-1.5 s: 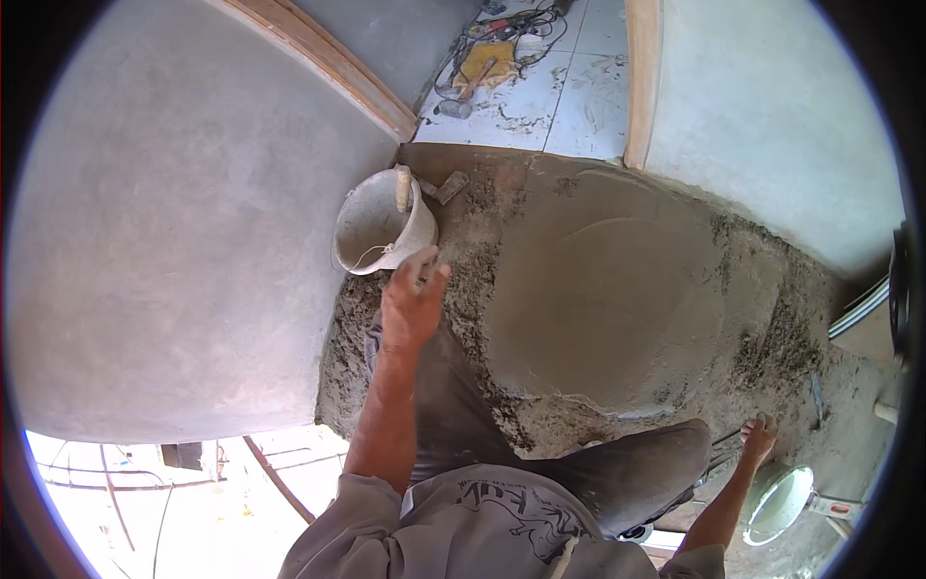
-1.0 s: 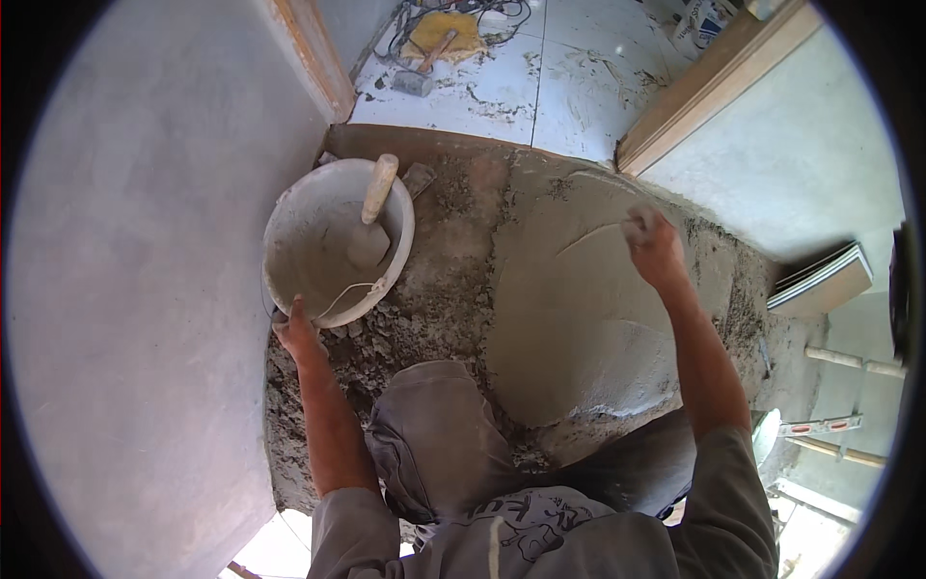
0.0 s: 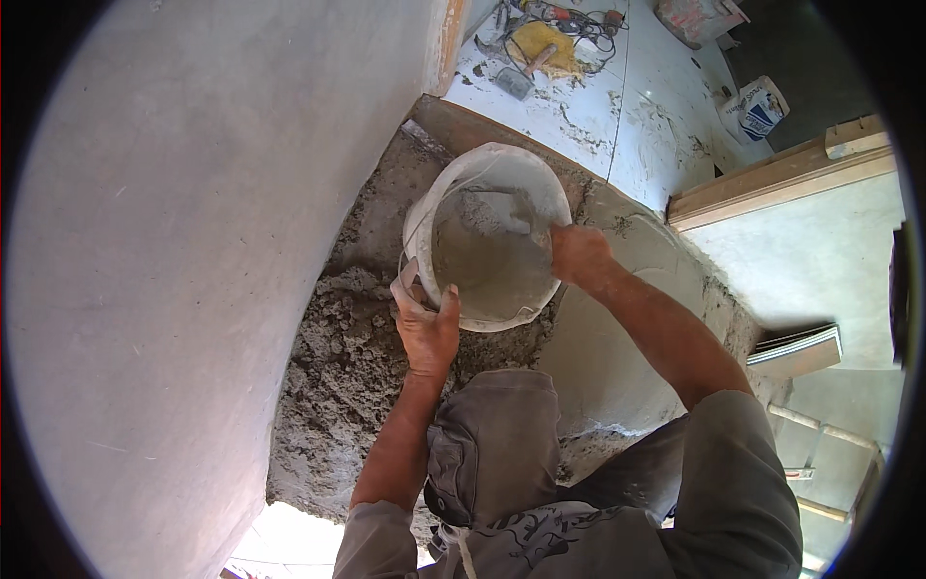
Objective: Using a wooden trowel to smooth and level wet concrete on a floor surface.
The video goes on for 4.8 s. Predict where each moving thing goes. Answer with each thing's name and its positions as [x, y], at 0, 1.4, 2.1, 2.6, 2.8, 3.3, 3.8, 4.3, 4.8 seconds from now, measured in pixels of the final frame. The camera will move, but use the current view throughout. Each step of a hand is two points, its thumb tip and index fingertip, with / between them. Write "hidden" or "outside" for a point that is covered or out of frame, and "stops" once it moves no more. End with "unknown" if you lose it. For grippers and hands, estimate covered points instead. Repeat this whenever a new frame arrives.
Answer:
white plastic cement bucket: [486, 239] [425, 226] [410, 228] [418, 230] [415, 228] [509, 238] [542, 265] [552, 261] [505, 236]
small trowel with wooden handle: [527, 224] [620, 388] [688, 318] [684, 347] [688, 344] [584, 257] [532, 297] [551, 278] [625, 311]
left hand: [449, 289]/[416, 265] [362, 285]/[342, 278] [347, 283]/[335, 285] [355, 285]/[343, 283] [354, 286]/[344, 285] [445, 277]/[421, 255] [503, 300]/[486, 271] [497, 293]/[480, 268] [431, 269]/[414, 251]
right hand: [563, 252]/[559, 236] [618, 433]/[617, 426] [674, 336]/[673, 338] [672, 365]/[672, 371] [680, 365]/[680, 371] [620, 302]/[622, 285] [556, 334]/[555, 332] [571, 325]/[567, 321] [629, 363]/[626, 359]

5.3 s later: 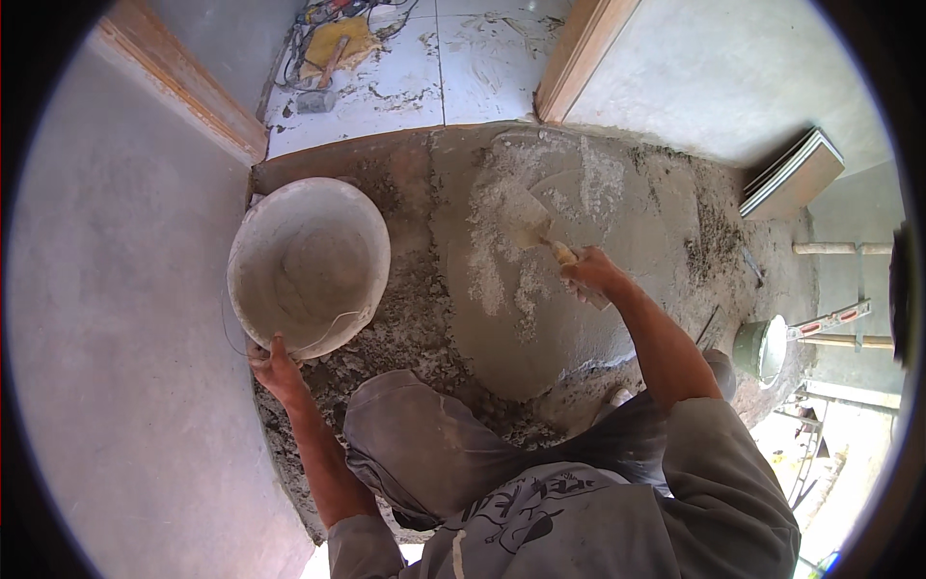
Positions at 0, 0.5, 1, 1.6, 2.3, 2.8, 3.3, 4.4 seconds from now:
white plastic cement bucket: [308, 268] [286, 282] [297, 263] [350, 240] [315, 248] [285, 266] [285, 267] [294, 239]
small trowel with wooden handle: [541, 236] [621, 327] [632, 311] [391, 216] [495, 235] [647, 312] [654, 302] [361, 184]
left hand: [275, 333]/[265, 329] [263, 341]/[258, 348] [258, 320]/[249, 323] [298, 272]/[285, 246] [255, 285]/[247, 268] [256, 326]/[255, 323] [273, 326]/[279, 321] [281, 324]/[274, 309]
right hand: [563, 273]/[566, 274] [614, 372]/[616, 375] [623, 359]/[627, 364] [412, 249]/[421, 242] [521, 300]/[526, 298] [637, 338]/[635, 354] [655, 327]/[659, 322] [417, 276]/[449, 277]

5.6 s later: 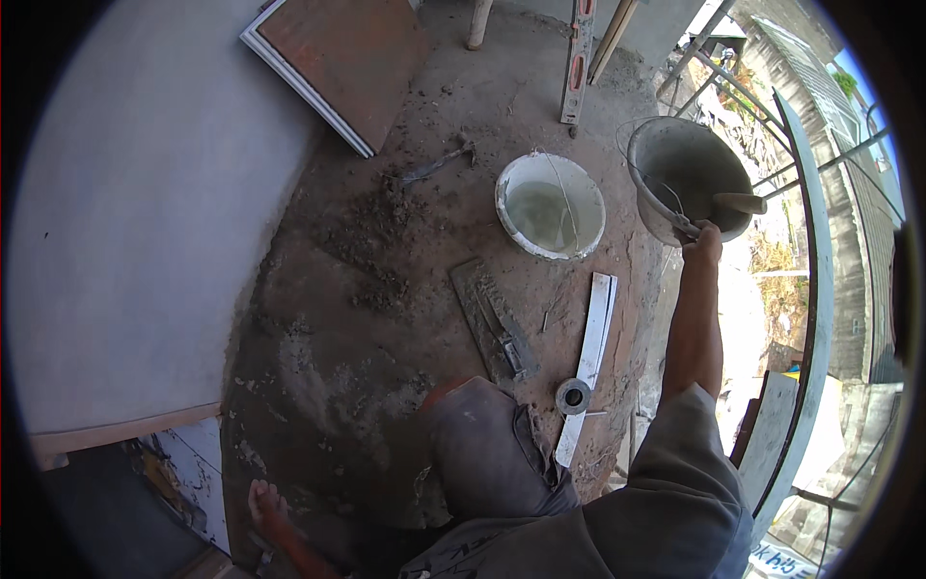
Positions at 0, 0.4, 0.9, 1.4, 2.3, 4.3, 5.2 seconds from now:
white plastic cement bucket: [689, 181] [660, 189] [650, 181] stops
long rectangular wooden float: [491, 320] [491, 320] [491, 320] [448, 320] [351, 319] [427, 337] [368, 365]
left hand: [252, 489]/[252, 482] [255, 476]/[248, 471] outside outside outside outside/[266, 578] [305, 572]/[288, 563]
right hand: [696, 216]/[693, 214] [663, 210]/[642, 208] [321, 237]/[324, 223] [350, 479]/[351, 464] [385, 318]/[395, 311] [459, 365]/[465, 352] [384, 350]/[379, 331]

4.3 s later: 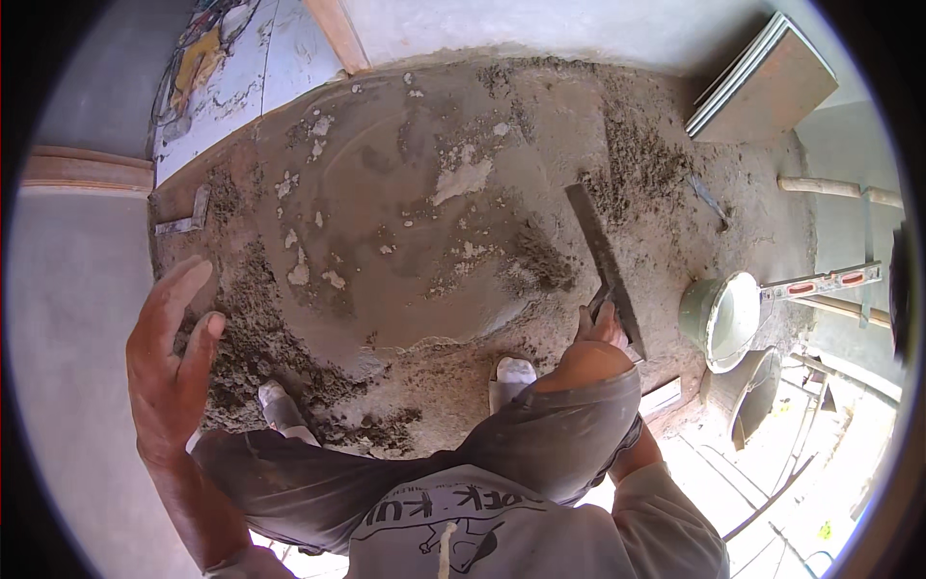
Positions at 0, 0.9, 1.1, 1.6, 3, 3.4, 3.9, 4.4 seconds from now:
long rectangular wooden float: [605, 271] [524, 218] [523, 184] [558, 276] [443, 360] [332, 408] [401, 388] [530, 281]
left hand: [214, 320]/[198, 274] [262, 321]/[247, 283] [282, 315]/[265, 279] [256, 383]/[235, 359] [201, 411]/[188, 396] [194, 445]/[188, 436] [228, 352]/[221, 336] [241, 327]/[236, 314]
right hand: [583, 312]/[598, 311] [547, 227]/[561, 211] [542, 202]/[561, 195] [578, 315]/[590, 308] [463, 387]/[467, 362] [328, 435]/[337, 421] [428, 417]/[447, 398] [533, 306]/[552, 307]

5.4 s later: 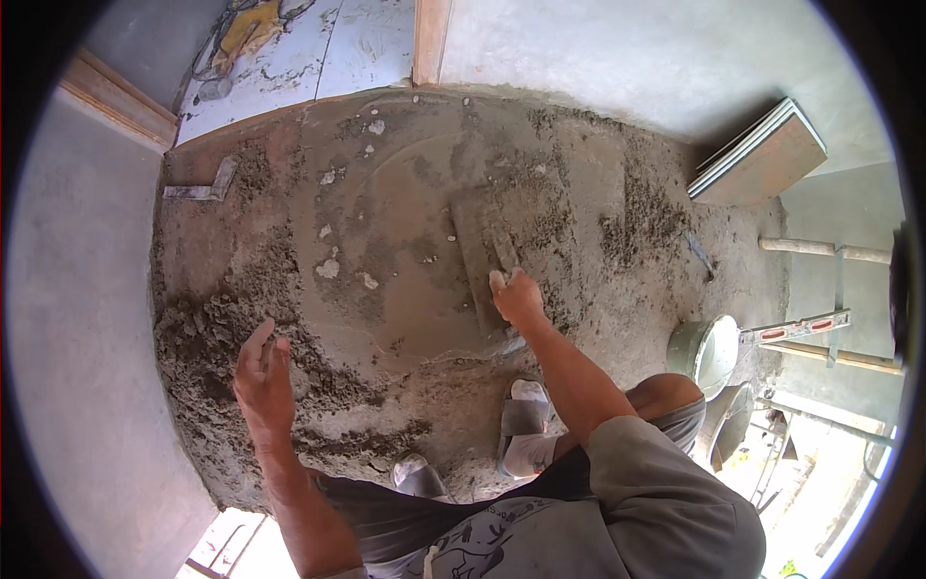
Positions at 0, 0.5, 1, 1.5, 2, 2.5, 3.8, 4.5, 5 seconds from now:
long rectangular wooden float: [488, 268] [555, 229] [531, 246] [452, 324] [472, 263] [522, 212] [343, 397] [401, 398] [572, 207]
left hand: [280, 339]/[267, 323] [288, 346]/[273, 331] [276, 392]/[260, 371] [253, 392]/[240, 373] [237, 397]/[228, 381] [248, 409]/[239, 393] [206, 445]/[201, 430] [212, 395]/[207, 379] [233, 386]/[224, 370]
right hand: [496, 273]/[515, 275] [554, 239]/[573, 248] [540, 251]/[533, 269] [467, 338]/[487, 328] [488, 284]/[511, 281] [533, 212]/[535, 237] [340, 408]/[353, 393] [412, 410]/[429, 396] [551, 228]/[566, 229]

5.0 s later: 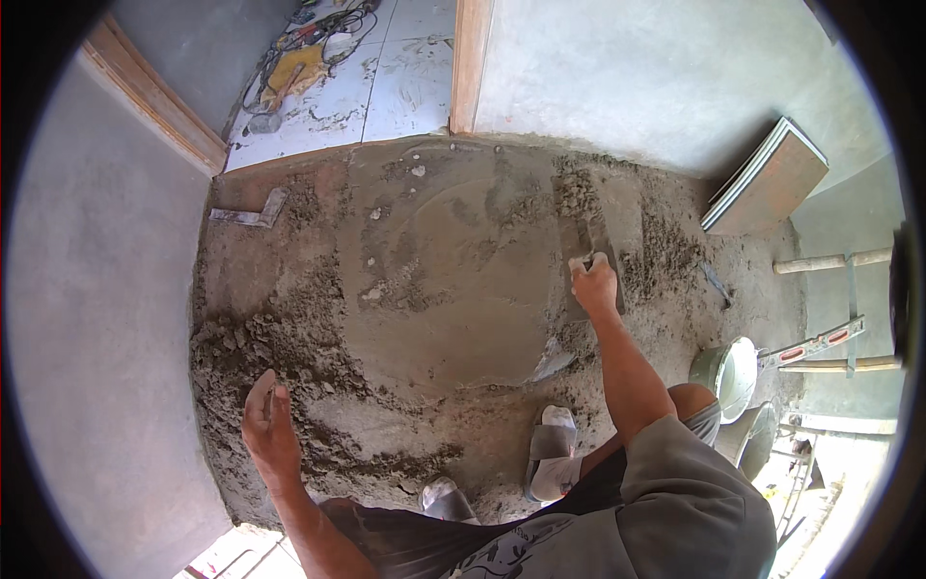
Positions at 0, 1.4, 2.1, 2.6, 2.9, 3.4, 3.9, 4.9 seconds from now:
long rectangular wooden float: [587, 246] [529, 210] [471, 205] [568, 207] [518, 206] [440, 390] [362, 409] [351, 466]
left hand: [276, 388]/[267, 377] [357, 392]/[339, 373] [372, 413]/[352, 391] [365, 436]/[340, 414] [358, 438]/[338, 415] [251, 446]/[241, 433] [245, 477]/[238, 458] [268, 496]/[249, 473]
right hand: [570, 266]/[583, 266] [537, 208]/[547, 223] [480, 201]/[490, 216] [568, 202]/[569, 221] [504, 208]/[512, 225] [464, 404]/[477, 397] [350, 420]/[370, 410] [363, 461]/[380, 466]

